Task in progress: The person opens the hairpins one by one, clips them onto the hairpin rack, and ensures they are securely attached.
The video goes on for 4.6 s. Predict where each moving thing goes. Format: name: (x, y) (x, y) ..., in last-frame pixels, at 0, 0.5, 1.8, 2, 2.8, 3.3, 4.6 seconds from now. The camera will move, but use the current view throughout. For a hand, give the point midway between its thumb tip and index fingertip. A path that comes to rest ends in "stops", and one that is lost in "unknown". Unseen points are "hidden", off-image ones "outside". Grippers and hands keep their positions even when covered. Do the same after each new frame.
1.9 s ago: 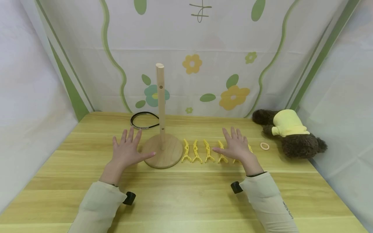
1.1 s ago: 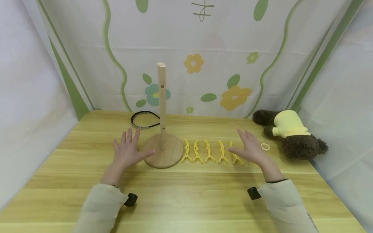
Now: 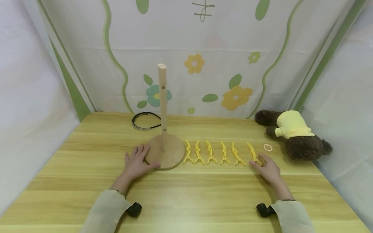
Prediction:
yellow hair clip: (254, 153) (254, 154) (256, 150) (252, 144) (194, 137) (175, 142) (167, 145)
right hand: (256, 159) (256, 162) (264, 156) (261, 149) (203, 140) (182, 144) (176, 144)

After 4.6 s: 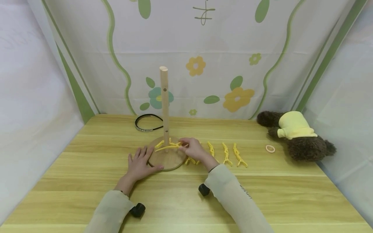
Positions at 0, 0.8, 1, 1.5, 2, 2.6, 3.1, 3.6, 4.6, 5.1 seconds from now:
yellow hair clip: (238, 155) (238, 155) (238, 155) (238, 155) (239, 155) (239, 155) (243, 154) (247, 141) (179, 134) (167, 139)
right hand: (178, 145) (225, 144) (238, 150) (244, 160) (247, 163) (246, 163) (252, 161) (257, 145) (192, 135) (179, 138)

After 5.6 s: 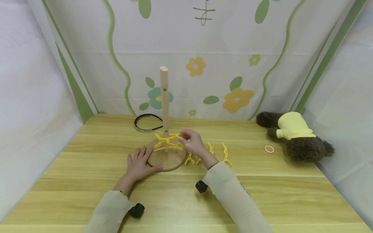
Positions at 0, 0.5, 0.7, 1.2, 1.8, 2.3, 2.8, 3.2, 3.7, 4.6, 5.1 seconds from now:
yellow hair clip: (226, 154) (226, 154) (226, 154) (226, 154) (226, 154) (225, 155) (225, 154) (229, 152) (225, 135) (172, 128) (167, 129)
right hand: (178, 137) (184, 133) (197, 133) (225, 146) (231, 160) (233, 161) (231, 163) (239, 159) (237, 140) (183, 128) (178, 130)

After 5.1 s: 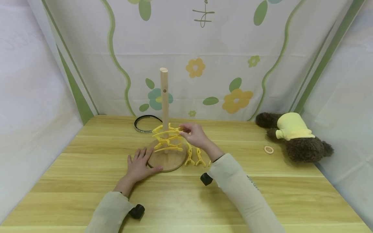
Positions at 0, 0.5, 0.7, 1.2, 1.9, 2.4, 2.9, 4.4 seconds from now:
yellow hair clip: (211, 155) (211, 155) (211, 155) (211, 155) (212, 154) (214, 153) (217, 150) (170, 120)
right hand: (178, 130) (185, 128) (198, 133) (217, 151) (219, 162) (218, 162) (225, 156) (181, 121)

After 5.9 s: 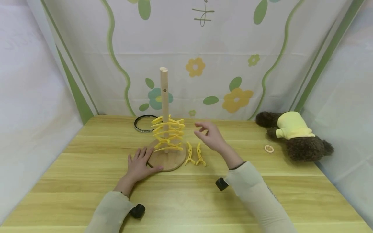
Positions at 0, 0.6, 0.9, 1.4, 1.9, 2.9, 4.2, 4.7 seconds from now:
yellow hair clip: (199, 154) (199, 154) (200, 154) (205, 151) (206, 151) (213, 143) (171, 113) (167, 114)
right hand: (194, 129) (202, 159) (203, 162) (212, 158) (210, 159) (224, 147) (184, 113) (179, 113)

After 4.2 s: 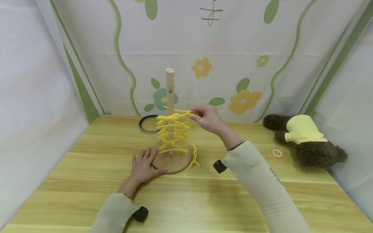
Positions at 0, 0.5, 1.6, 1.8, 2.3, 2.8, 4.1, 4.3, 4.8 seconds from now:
yellow hair clip: (195, 156) (195, 156) (195, 156) (195, 156) (195, 156) (197, 156) (214, 147) (215, 131) (204, 100)
right hand: (190, 115) (184, 115) (188, 112) (195, 127) (197, 161) (202, 162) (222, 152) (227, 138) (217, 107)

